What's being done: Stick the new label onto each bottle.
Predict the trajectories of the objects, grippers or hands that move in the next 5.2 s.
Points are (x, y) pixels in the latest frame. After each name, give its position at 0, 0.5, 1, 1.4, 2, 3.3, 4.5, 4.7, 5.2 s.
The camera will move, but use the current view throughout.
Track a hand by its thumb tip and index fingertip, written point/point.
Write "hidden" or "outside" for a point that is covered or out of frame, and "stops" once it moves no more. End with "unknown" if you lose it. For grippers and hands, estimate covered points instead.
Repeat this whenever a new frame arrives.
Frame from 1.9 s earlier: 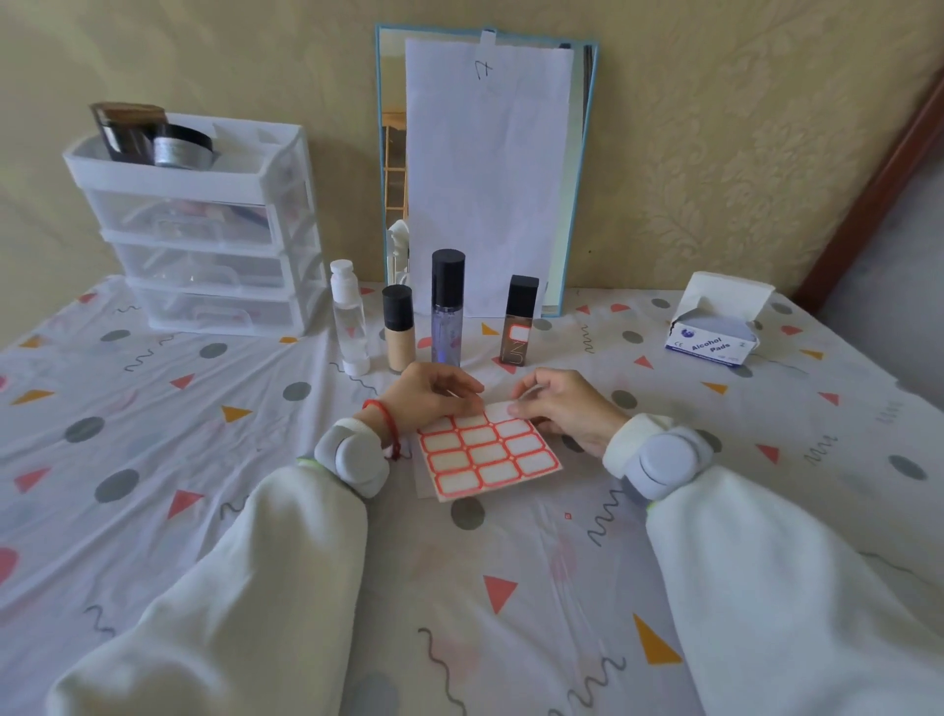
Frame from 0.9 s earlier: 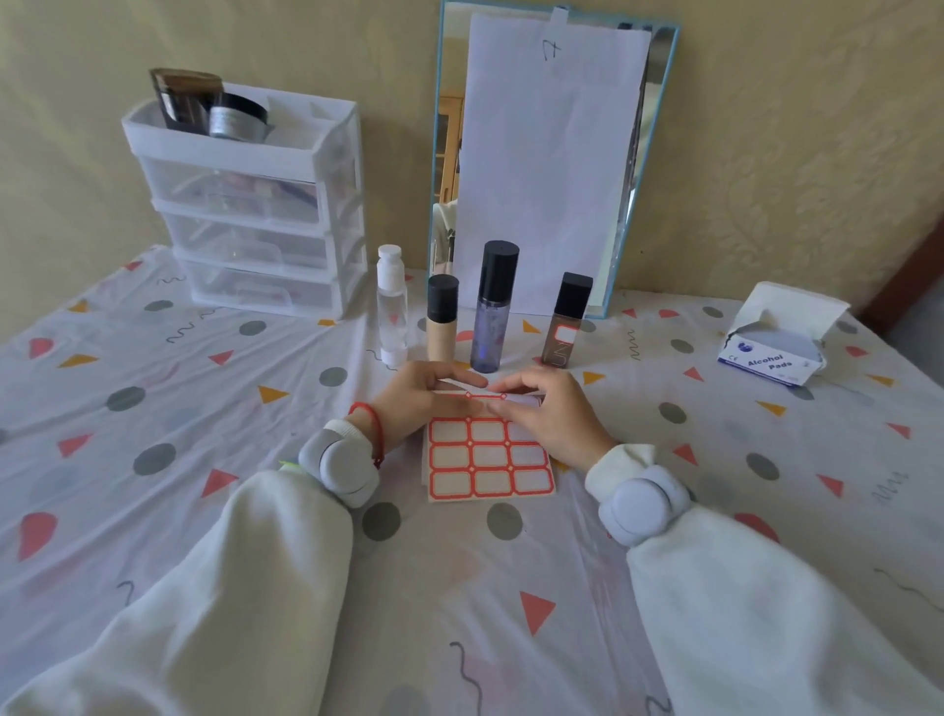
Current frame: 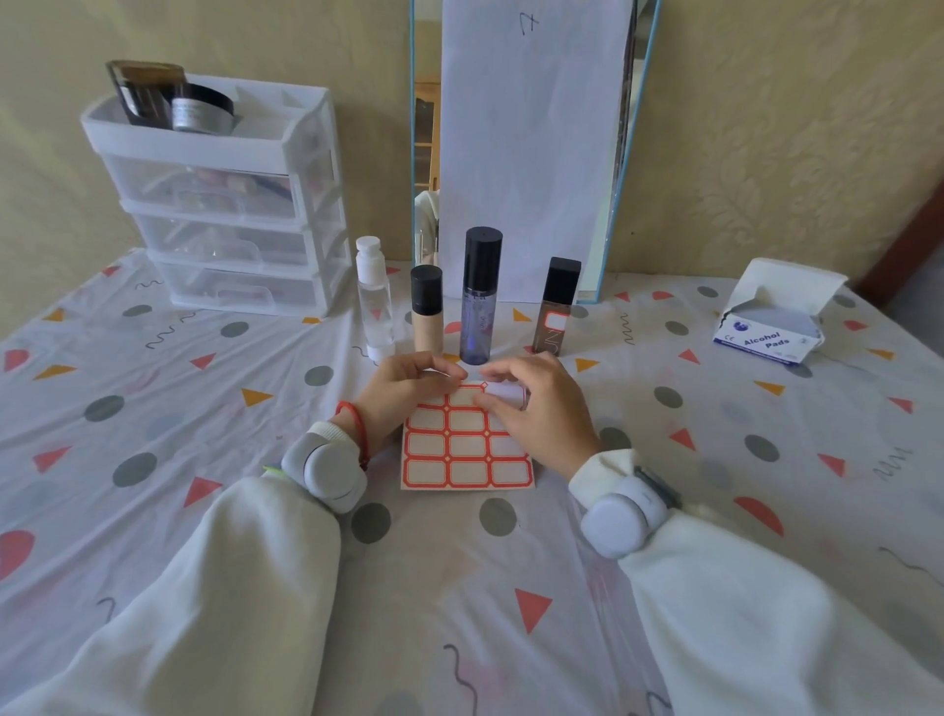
sheet of red-bordered labels: (466, 440) (480, 437) (477, 441) (474, 442) (471, 448) (477, 445) (483, 452) stops
red-bordered label sticker: (466, 396) (482, 394) (480, 396) (480, 398) (480, 399) (490, 400) (499, 365) (519, 349) (519, 269)
red-bordered label sticker: (441, 397) (442, 396) (444, 398) (443, 398) (445, 401) (446, 400) (448, 416) stops
left hand: (457, 377)/(462, 377) (459, 374)/(467, 388) (459, 376)/(472, 395) (459, 375)/(472, 398) (462, 377)/(469, 401) (462, 375)/(465, 395) (482, 363)/(480, 368) (496, 352)/(482, 366) (481, 356)/(483, 364)
right hand: (477, 393)/(481, 370) (469, 403)/(474, 374) (465, 402)/(463, 375) (467, 401)/(466, 375) (466, 405)/(467, 387) (480, 385)/(488, 386) (488, 364)/(493, 373) (509, 348)/(514, 351) (470, 335)/(515, 274)

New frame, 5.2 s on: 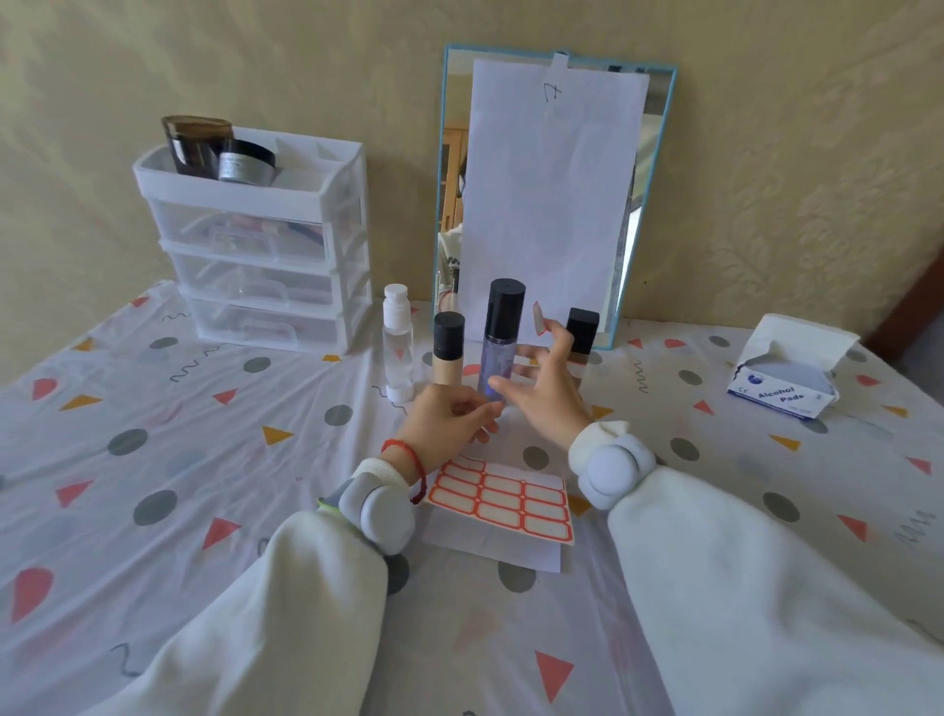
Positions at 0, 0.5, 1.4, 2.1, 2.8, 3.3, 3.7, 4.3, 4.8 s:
tall purple bottle with black cap: (500, 340) (517, 335) (501, 396) (506, 397) (506, 397) (505, 395) (507, 399) (521, 335) (516, 337)
red-bordered label sticker: (538, 319) (552, 310) (539, 375) (524, 391) (521, 389) (510, 388) (513, 392) (521, 339) (516, 345)
left hand: (500, 403)/(502, 411) (484, 386)/(485, 416) (505, 394)/(510, 401) (513, 402)/(513, 396) (508, 394)/(519, 395) (501, 393)/(519, 399) (501, 396)/(516, 398) (472, 383)/(481, 408) (472, 388)/(482, 413)
right hand: (488, 381)/(534, 322) (499, 364)/(547, 315) (534, 372)/(532, 372) (515, 377)/(520, 387) (509, 379)/(526, 383) (529, 389)/(520, 383) (490, 430)/(504, 380) (493, 368)/(519, 335) (491, 367)/(519, 339)

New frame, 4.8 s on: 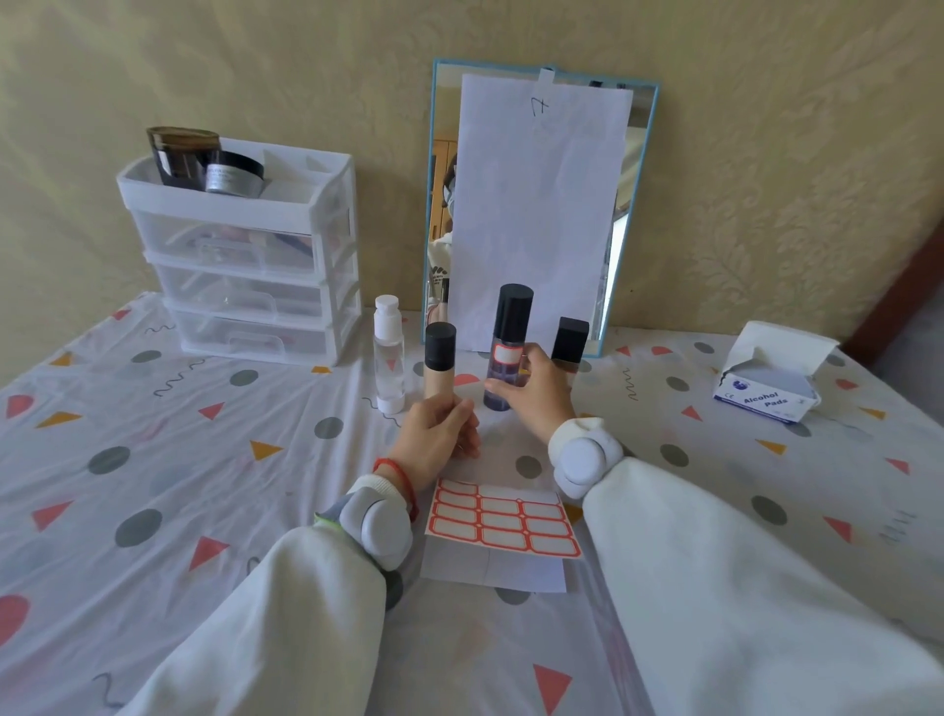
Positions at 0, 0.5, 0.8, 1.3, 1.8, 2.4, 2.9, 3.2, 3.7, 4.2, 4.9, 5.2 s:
sheet of red-bordered labels: (501, 518) (501, 518) (500, 545) (500, 547) (545, 490) (536, 494) (539, 512) (539, 512) (537, 520) (534, 523) (527, 525) (528, 538)
red-bordered label sticker: (459, 487) (459, 487) (458, 495) (461, 496) (498, 449) (512, 436) (518, 453) (519, 454) (512, 455) (512, 450) (520, 451) (531, 443)
red-bordered label sticker: (457, 499) (457, 499) (457, 521) (460, 524) (504, 477) (506, 463) (511, 478) (512, 480) (511, 484) (513, 484) (501, 485) (499, 500)
left hand: (465, 398)/(475, 424) (465, 402)/(473, 425) (464, 403)/(473, 429) (486, 419)/(488, 430) (494, 429)/(507, 434) (507, 456)/(510, 445) (511, 469)/(514, 454) (510, 470)/(516, 457) (508, 464)/(517, 452) (504, 469)/(512, 446) (497, 442)/(498, 448) (497, 452)/(498, 458)
right hand: (483, 377)/(510, 349) (501, 431)/(514, 407) (480, 517)/(493, 460) (497, 505)/(503, 479) (538, 439)/(549, 426) (525, 437)/(527, 418) (512, 447)/(510, 428) (511, 447)/(508, 432) (510, 449)/(512, 445) (520, 450)/(523, 453) (517, 461)/(521, 461) (526, 443)/(534, 436)

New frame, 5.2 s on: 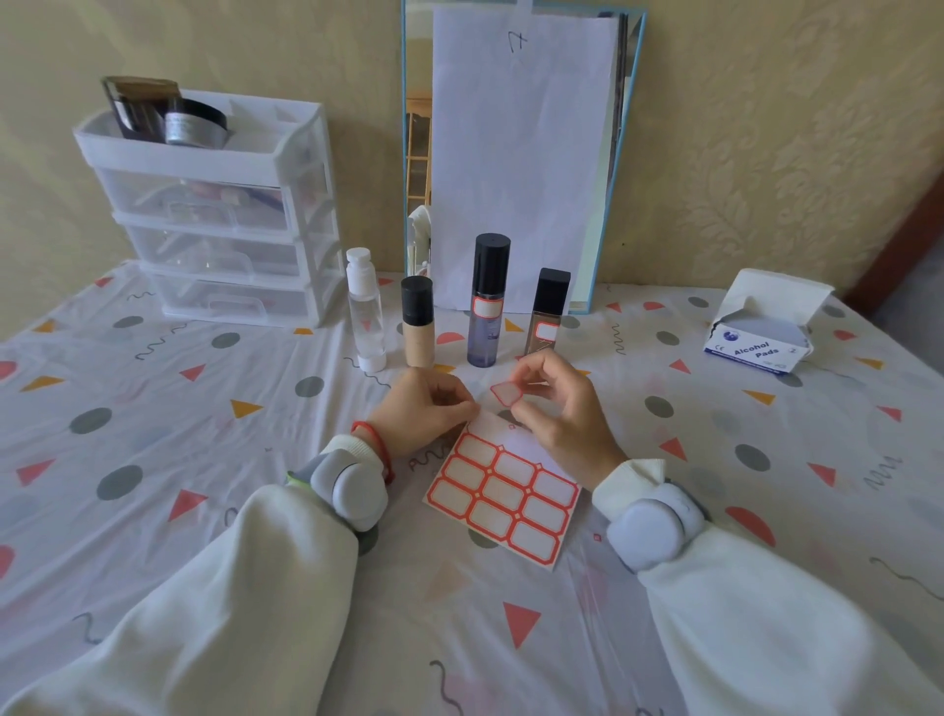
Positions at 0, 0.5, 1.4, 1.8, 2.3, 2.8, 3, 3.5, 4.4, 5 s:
beige foundation bottle with black cap: (417, 322) (417, 322) (417, 322) (417, 322) (416, 321) (444, 338) (442, 360) (438, 358) (441, 363) (444, 364)
red-bordered label sticker: (506, 393) (501, 397) (464, 341) (446, 286) (417, 266) (453, 269) (455, 291) (465, 332) (443, 370) (444, 368)
left hand: (476, 405)/(477, 411) (483, 398)/(485, 400) (424, 348)/(422, 373) (417, 368)/(421, 380) (415, 368)/(422, 377) (446, 379)/(423, 357) (450, 392)/(439, 371) (442, 385)/(434, 370) (448, 390)/(436, 375) (445, 394)/(440, 379)
right hand: (500, 392)/(508, 385) (489, 399)/(485, 383) (477, 351)/(480, 346) (432, 348)/(455, 300) (398, 326)/(429, 278) (426, 350)/(465, 287) (421, 372)/(466, 306) (469, 333)/(468, 343) (442, 367)/(454, 378) (422, 370)/(459, 378)

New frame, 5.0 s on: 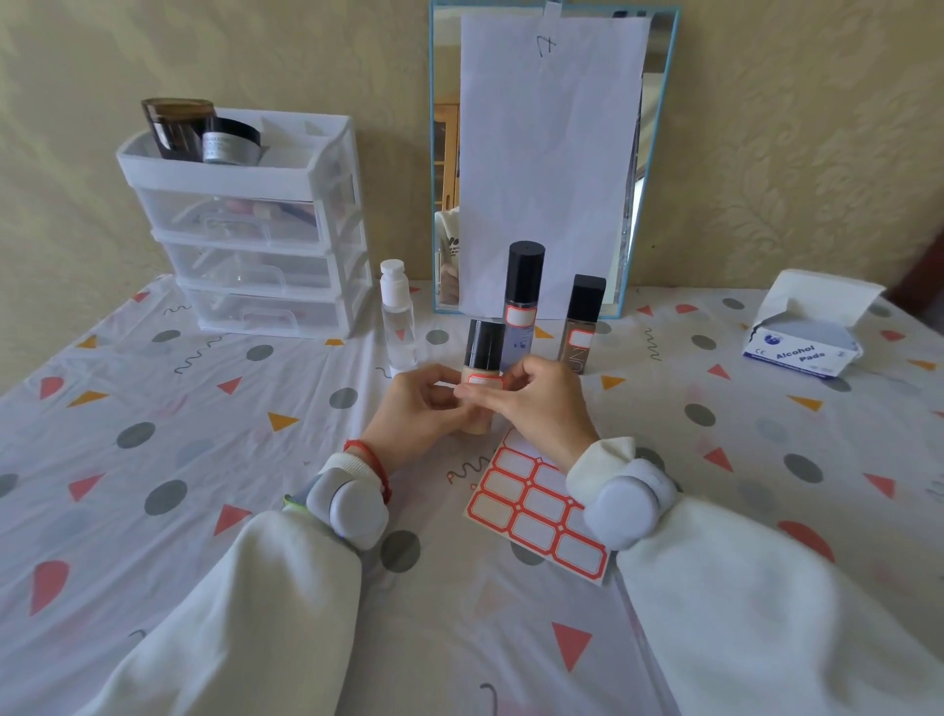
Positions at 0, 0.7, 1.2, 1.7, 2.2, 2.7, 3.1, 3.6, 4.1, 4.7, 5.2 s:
sheet of red-bordered labels: (543, 503) (543, 503) (543, 503) (543, 503) (543, 503) (543, 503) (543, 503) (539, 495) (467, 448) stops
beige foundation bottle with black cap: (481, 376) (476, 369) (468, 363) (454, 344) (460, 321) stops
red-bordered label sticker: (482, 381) (474, 373) (467, 373) (453, 352) (458, 332) (454, 341) stops
red-bordered label sticker: (513, 464) (513, 464) (513, 464) (513, 464) (513, 464) (513, 464) (513, 464) (499, 470) (432, 422) stops
left hand: (481, 406)/(475, 391) (481, 396)/(485, 377) (478, 390)/(471, 374) (453, 370)/(452, 371) (432, 377)/(437, 397) (433, 379)/(437, 398) (444, 382)/(447, 402) (451, 395)/(451, 410) (418, 404)/(432, 402) (421, 430)/(423, 408) (416, 405)/(427, 412)
right hand: (459, 383)/(494, 389) (491, 371)/(474, 363) (476, 358)/(468, 352) (441, 348)/(444, 340) (447, 328)/(459, 319) (452, 353)/(460, 349) (504, 407)/(509, 396) (493, 440)/(503, 433) (431, 388)/(442, 381) (422, 407)/(424, 384) (420, 411)/(421, 391)

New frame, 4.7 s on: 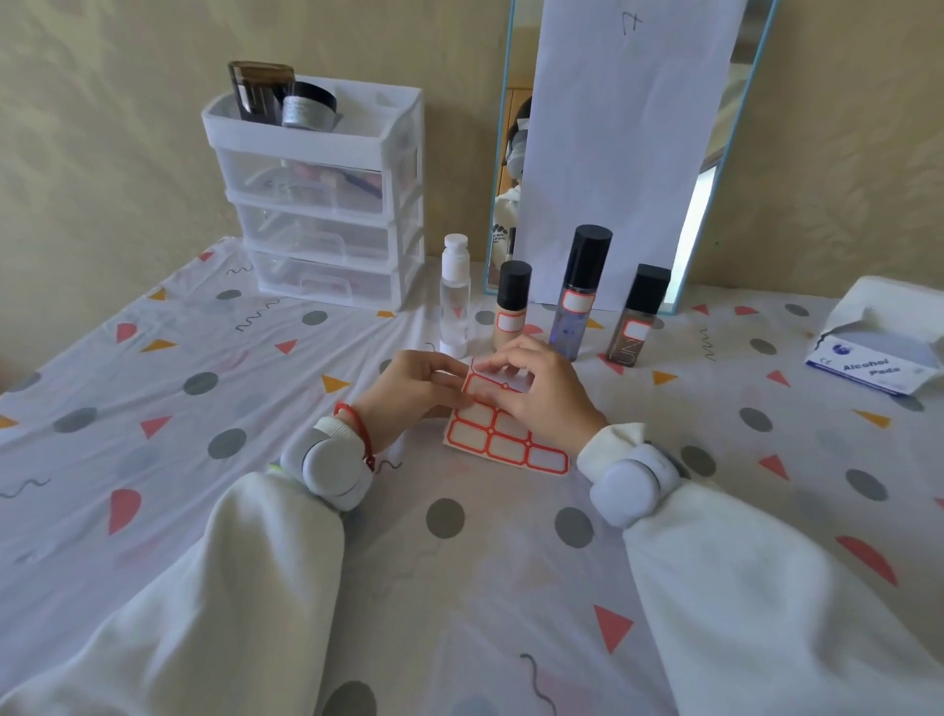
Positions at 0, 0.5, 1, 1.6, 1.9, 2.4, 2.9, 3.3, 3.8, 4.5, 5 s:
clear pump bottle with white top: (454, 295) (454, 295) (454, 295) (454, 295) (454, 295) (454, 295) (453, 297) (459, 294) (481, 328) (492, 345) (494, 347)
red-bordered label sticker: (484, 388) (483, 394) (481, 394) (487, 385) (499, 354) (489, 362) (494, 364) (506, 354) (528, 333) (512, 334) (509, 335)
left hand: (468, 406)/(471, 384) (466, 381)/(476, 389) (466, 375)/(475, 391) (462, 370)/(468, 385) (468, 375)/(474, 390) (450, 347)/(443, 351) (469, 319)/(445, 297) (470, 305)/(453, 299) (487, 339)/(482, 327) (500, 314)/(508, 333) (504, 324)/(509, 337)
right hand: (471, 382)/(475, 361) (470, 387)/(472, 367) (471, 387)/(471, 379) (492, 372)/(490, 367) (506, 355)/(505, 343) (489, 358)/(492, 349) (490, 355)/(495, 346) (507, 348)/(508, 339) (521, 321)/(525, 316) (503, 323)/(533, 292) (502, 325)/(526, 298)

